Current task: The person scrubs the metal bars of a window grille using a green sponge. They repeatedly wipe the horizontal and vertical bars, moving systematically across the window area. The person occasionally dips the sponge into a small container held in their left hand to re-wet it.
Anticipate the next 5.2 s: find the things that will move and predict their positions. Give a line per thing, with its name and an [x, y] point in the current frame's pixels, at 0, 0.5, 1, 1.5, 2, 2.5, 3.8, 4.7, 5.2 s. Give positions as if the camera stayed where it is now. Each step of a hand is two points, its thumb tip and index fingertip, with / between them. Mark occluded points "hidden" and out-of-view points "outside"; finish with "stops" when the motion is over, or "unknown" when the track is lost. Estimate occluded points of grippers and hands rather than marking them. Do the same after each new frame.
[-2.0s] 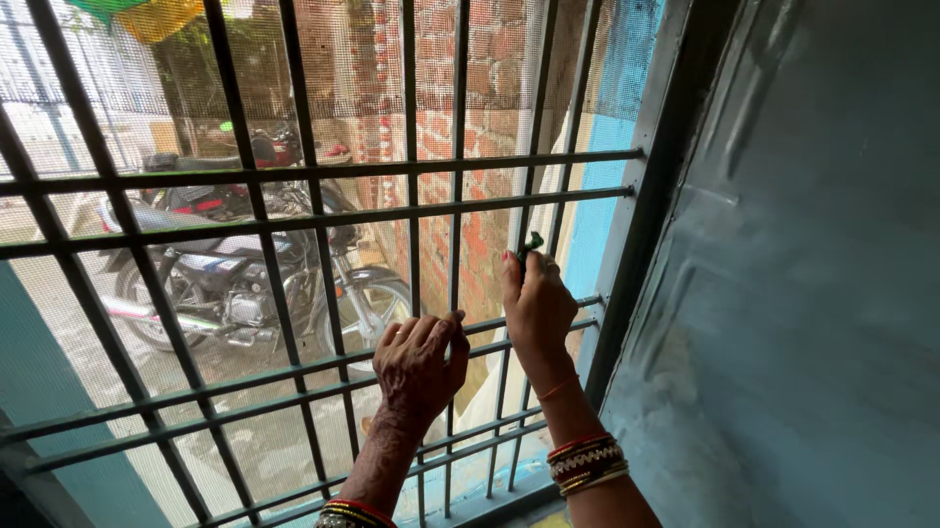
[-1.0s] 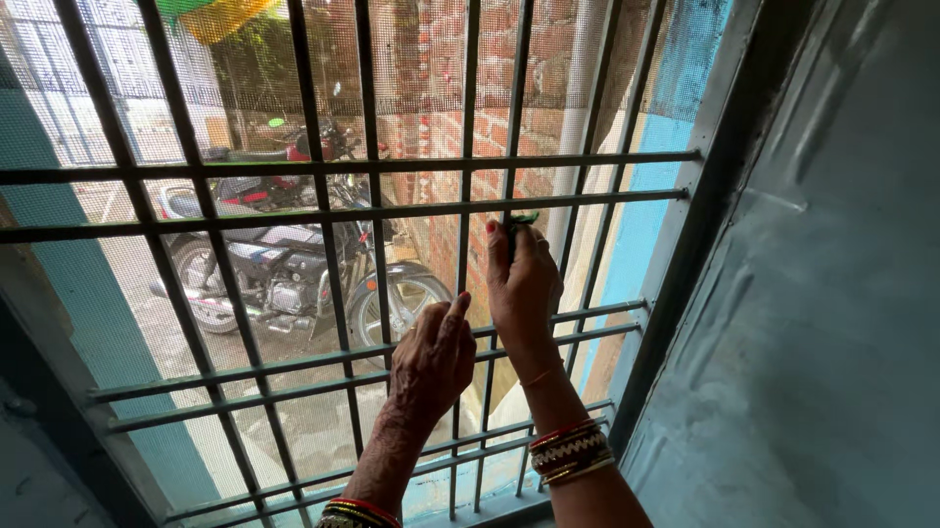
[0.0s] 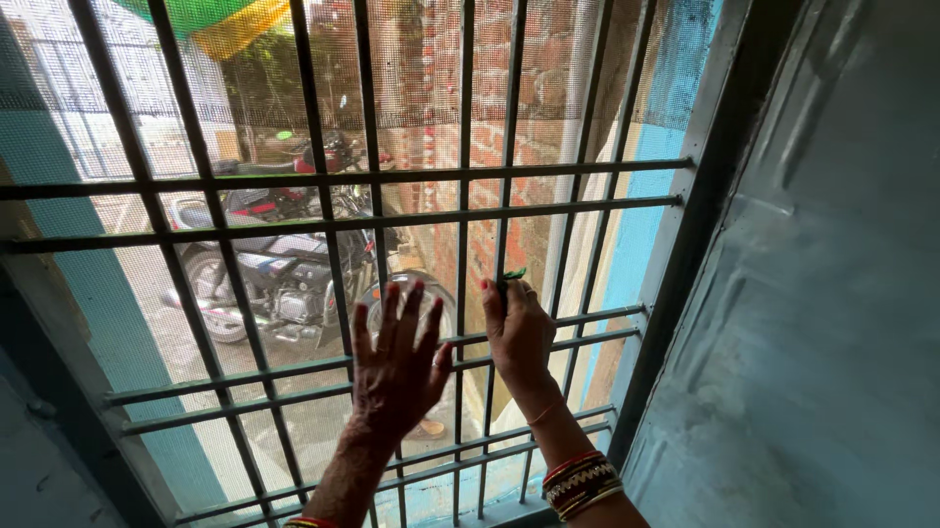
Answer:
green scrub sponge: [511, 280] [516, 237] [514, 277] [507, 231] [510, 278] [504, 267] [500, 295] [509, 251] [509, 300]
right hand: [488, 286]/[494, 292] [495, 231]/[495, 248] [495, 275]/[493, 277] [490, 222]/[497, 241] [495, 284]/[497, 299] [538, 235]/[530, 222] [504, 306]/[504, 287] [484, 252]/[508, 234] [496, 306]/[505, 289]

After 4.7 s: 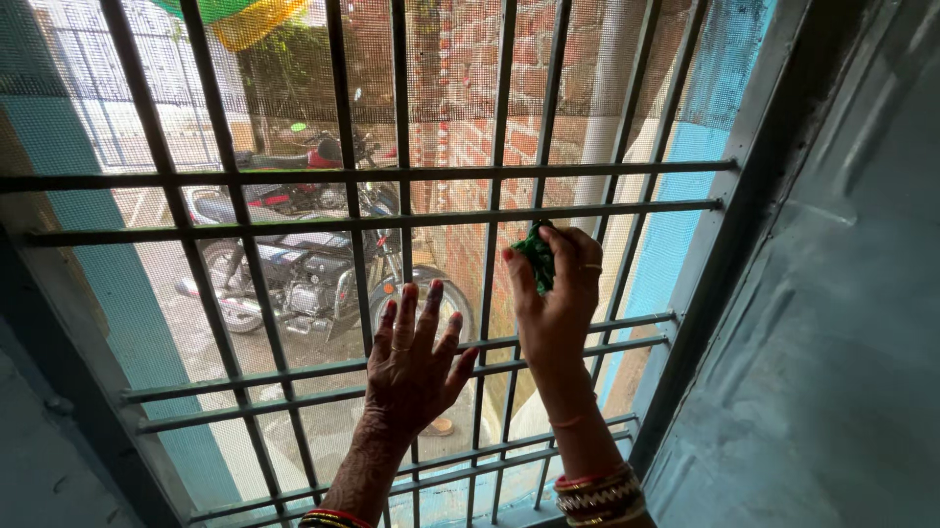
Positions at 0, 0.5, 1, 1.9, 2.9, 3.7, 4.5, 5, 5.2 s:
green scrub sponge: [538, 255] [535, 306] [490, 296] [496, 272] [498, 325] [459, 298] [414, 347] [451, 358] [409, 366]
left hand: [474, 347]/[456, 312] [473, 349]/[455, 311] [475, 349]/[455, 315] [475, 349]/[457, 313] [472, 351]/[467, 321] [391, 352]/[375, 304] [385, 353]/[381, 309] [376, 350]/[379, 312] [377, 350]/[378, 315]
right hand: [511, 256]/[537, 238] [522, 312]/[531, 295] [484, 307]/[489, 295] [490, 268]/[500, 259] [489, 317]/[500, 308] [454, 305]/[480, 264] [419, 360]/[415, 344] [445, 360]/[444, 346] [410, 387]/[402, 359]

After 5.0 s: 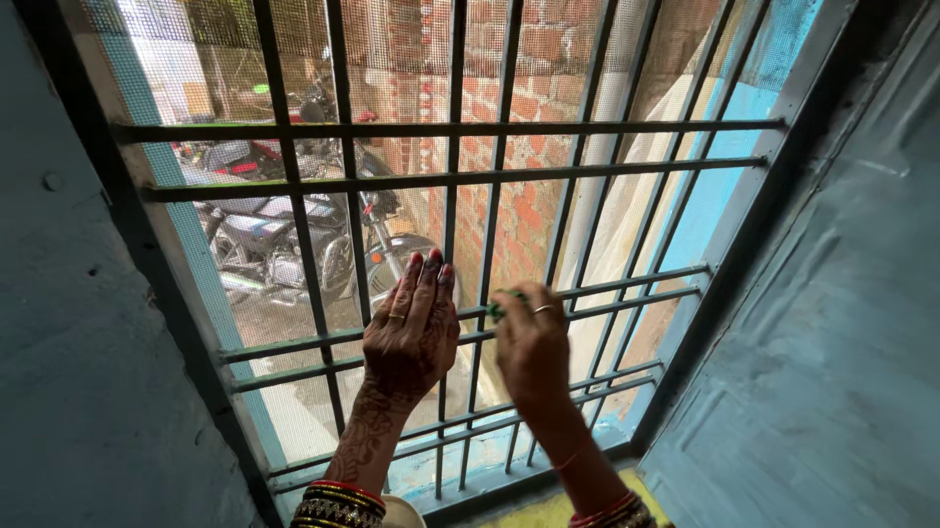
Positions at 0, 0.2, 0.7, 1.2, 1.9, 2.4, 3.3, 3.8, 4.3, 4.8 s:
green scrub sponge: [504, 307] [474, 314] [514, 310] [520, 312] [489, 319] [498, 312] [574, 292] [605, 286] [561, 311] [573, 314]
left hand: [444, 300]/[447, 264] [446, 300]/[447, 266] [438, 301]/[447, 269] [439, 300]/[448, 269] [440, 300]/[449, 271] [440, 298]/[451, 269] [535, 324]/[542, 288] stops
right hand: [498, 309]/[497, 296] [475, 333]/[467, 307] [519, 320]/[512, 305] [519, 316]/[513, 303] [490, 323]/[482, 311] [503, 324]/[497, 308] [586, 291]/[569, 284] [608, 300]/[603, 281] [564, 340]/[552, 322] [571, 332]/[562, 316]

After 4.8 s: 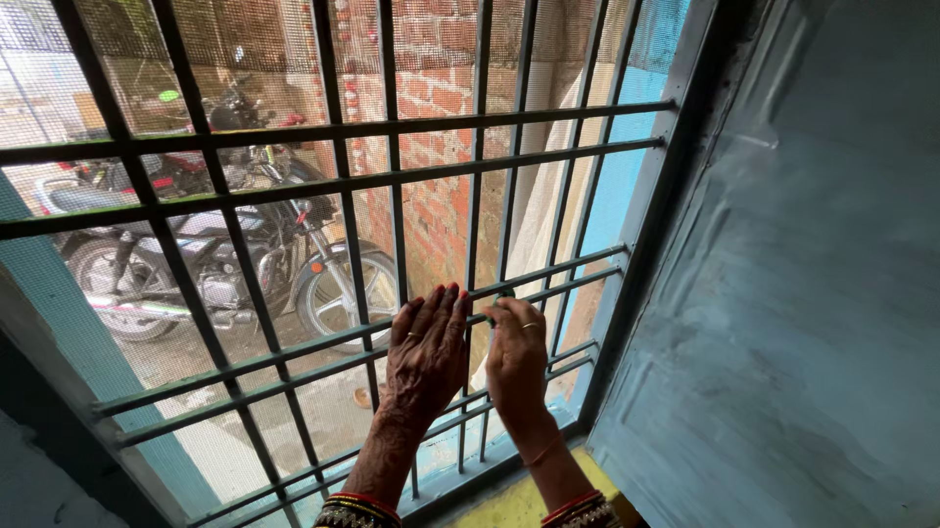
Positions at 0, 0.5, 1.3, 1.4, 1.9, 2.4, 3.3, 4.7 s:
green scrub sponge: [499, 309] [541, 297] [561, 290] [545, 296] [581, 265] [567, 264] [585, 257] [586, 268]
left hand: [461, 324]/[462, 293] [457, 324]/[463, 291] [457, 328]/[461, 296] [470, 329]/[478, 293] [503, 321]/[513, 289] stops
right hand: [499, 327]/[488, 312] [537, 311]/[528, 293] [570, 301]/[563, 285] [551, 308]/[544, 290] [593, 279]/[583, 260] [578, 273]/[567, 253] [592, 266]/[588, 247] [584, 282]/[586, 263]

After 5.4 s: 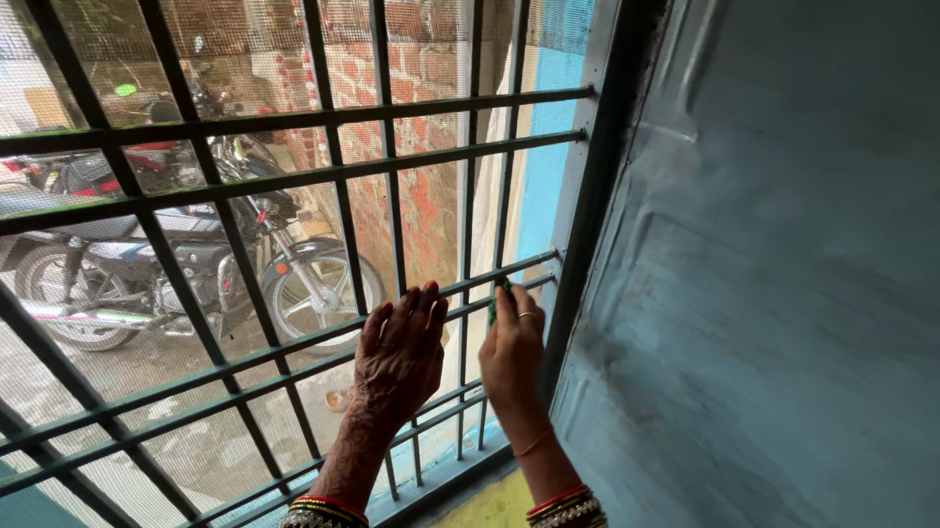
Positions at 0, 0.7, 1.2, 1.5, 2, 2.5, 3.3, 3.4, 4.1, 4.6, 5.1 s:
green scrub sponge: [499, 299] [464, 311] [481, 311] [424, 327] [401, 332] [405, 334] [430, 331] [402, 343] [414, 309] [284, 353] [291, 372]
left hand: [434, 336]/[441, 298] [432, 337]/[442, 302] [394, 366]/[381, 321] [358, 371]/[332, 322] [347, 372]/[336, 329] [357, 372]/[341, 326] [348, 376]/[339, 330] [349, 376]/[339, 329] [325, 393]/[327, 346] [250, 403]/[224, 358] [245, 407]/[232, 361]
right hand: [500, 315]/[501, 286] [473, 323]/[462, 310] [489, 321]/[481, 309] [440, 342]/[426, 325] [414, 349]/[397, 341] [413, 344]/[397, 341] [443, 333]/[426, 333] [419, 352]/[406, 351] [437, 322]/[422, 317] [292, 363]/[279, 371] [306, 397]/[284, 394]

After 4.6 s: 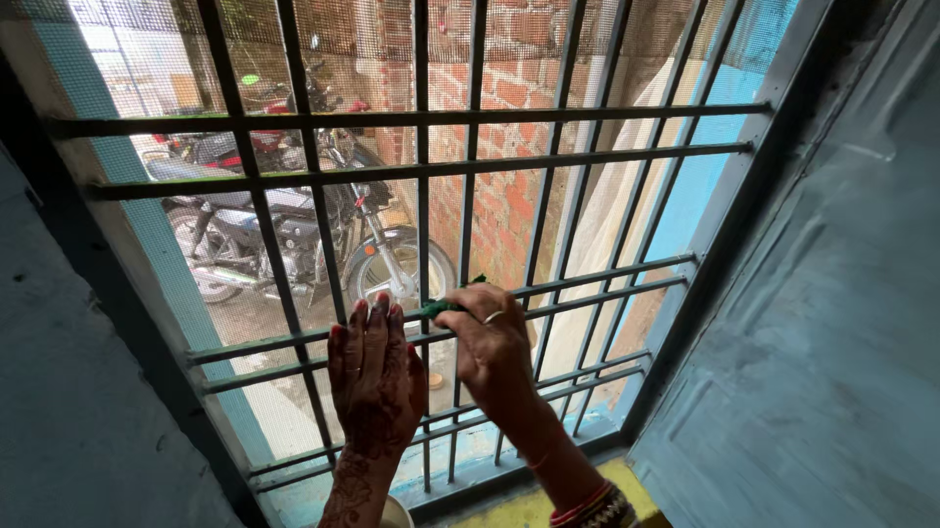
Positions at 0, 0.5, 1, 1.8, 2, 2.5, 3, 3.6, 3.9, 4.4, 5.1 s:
green scrub sponge: [445, 307] [443, 325] [429, 331] [487, 320] [501, 315] [499, 313] [540, 310] [427, 351] [392, 365] [415, 344] [405, 339]
left hand: [410, 346]/[395, 304] [404, 349]/[399, 308] [399, 345]/[396, 306] [392, 344]/[401, 309] [392, 343]/[400, 308] [392, 345]/[400, 310] [396, 346]/[401, 308] [430, 382]/[398, 339] [394, 384]/[372, 343] [409, 362]/[408, 325] [415, 344]/[411, 324]
right hand: [451, 316]/[441, 321] [452, 348]/[437, 343] [436, 352]/[418, 334] [486, 338]/[472, 319] [523, 326]/[507, 310] [513, 336]/[495, 318] [558, 318]/[539, 312] [443, 361]/[428, 339] [452, 345]/[438, 341] [486, 306]/[485, 299] [487, 306]/[489, 297]

